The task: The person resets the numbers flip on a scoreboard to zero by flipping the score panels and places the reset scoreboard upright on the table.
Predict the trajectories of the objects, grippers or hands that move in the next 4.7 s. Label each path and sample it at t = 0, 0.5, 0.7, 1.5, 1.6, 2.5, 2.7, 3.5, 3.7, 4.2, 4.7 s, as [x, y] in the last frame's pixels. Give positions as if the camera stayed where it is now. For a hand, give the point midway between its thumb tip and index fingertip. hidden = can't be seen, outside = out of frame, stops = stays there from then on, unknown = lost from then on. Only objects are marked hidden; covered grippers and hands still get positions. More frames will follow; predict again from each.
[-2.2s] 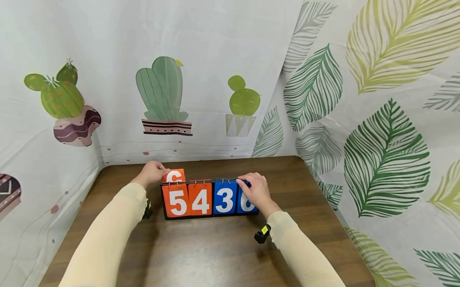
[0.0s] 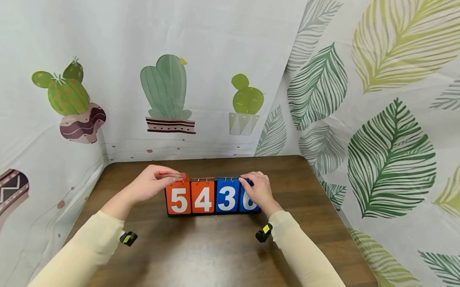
orange score card (4 front, 5 back): [178, 179] [174, 193] [175, 197] [179, 200] stops
left hand: [176, 177] [175, 200] [177, 208] [181, 217] [181, 217] [184, 213] [187, 196] [171, 176] [172, 180] [171, 178] [166, 171]

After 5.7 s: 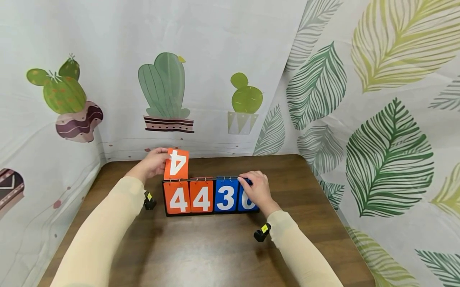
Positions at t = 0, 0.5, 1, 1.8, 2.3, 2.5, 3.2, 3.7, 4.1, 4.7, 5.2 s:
orange score card (3 front, 4 back): [177, 163] [173, 161] [173, 162] [176, 179] [175, 190] [175, 192] [175, 199] stops
left hand: [167, 153] [171, 150] [174, 156] [178, 180] [181, 201] [181, 205] [178, 214] [177, 218] [177, 215] [174, 216] [172, 171]

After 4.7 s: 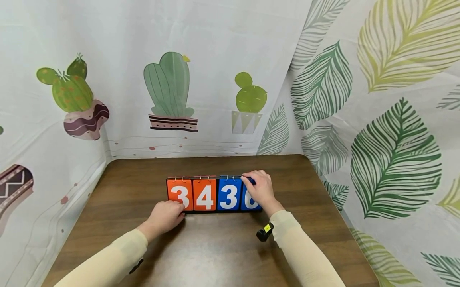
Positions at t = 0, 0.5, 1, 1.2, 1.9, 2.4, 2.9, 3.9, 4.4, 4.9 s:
orange score card (2 front, 3 back): hidden hidden hidden hidden hidden hidden [179, 168] [181, 159] [177, 162] [177, 176]
left hand: [178, 214] [176, 169] [170, 162] [170, 167] [170, 181] [170, 173] [168, 163] [171, 145] [173, 157] [174, 178]

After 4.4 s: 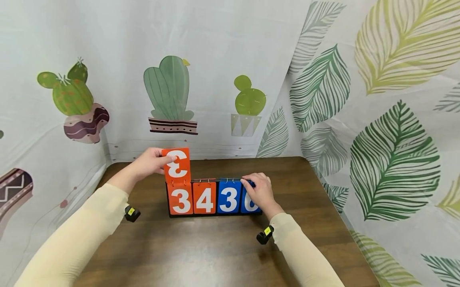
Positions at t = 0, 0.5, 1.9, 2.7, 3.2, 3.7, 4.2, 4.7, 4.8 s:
orange score card (2 front, 3 back): [177, 165] [177, 179] [180, 198] stops
left hand: [173, 160] [174, 181] [180, 217] [180, 218] [179, 188] [170, 160] [175, 179] [175, 177] [174, 173]

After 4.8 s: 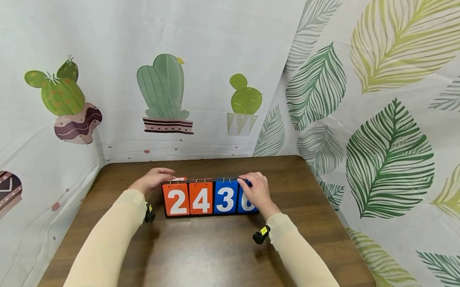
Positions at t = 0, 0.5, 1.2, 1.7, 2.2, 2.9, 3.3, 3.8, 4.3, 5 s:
orange score card (1 front, 2 back): [177, 179] [176, 168] [173, 162] [173, 168] [173, 184] [173, 199] [175, 203] [176, 204] [177, 199] [176, 200]
left hand: [170, 173] [166, 152] [165, 143] [168, 169] [171, 185] [169, 203] [172, 212] [173, 216] [174, 215] [159, 173]

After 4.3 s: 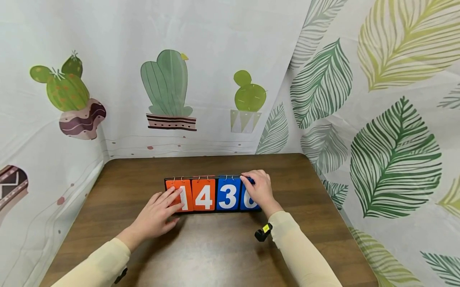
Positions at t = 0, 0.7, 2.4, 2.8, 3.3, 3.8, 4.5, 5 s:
orange score card (0 front, 1 back): hidden hidden [180, 176] [179, 167] [179, 159] [175, 162] [174, 185] [177, 197]
left hand: [176, 211] [163, 169] [174, 171] [170, 154] [165, 141] [175, 159] [174, 189] [173, 208]

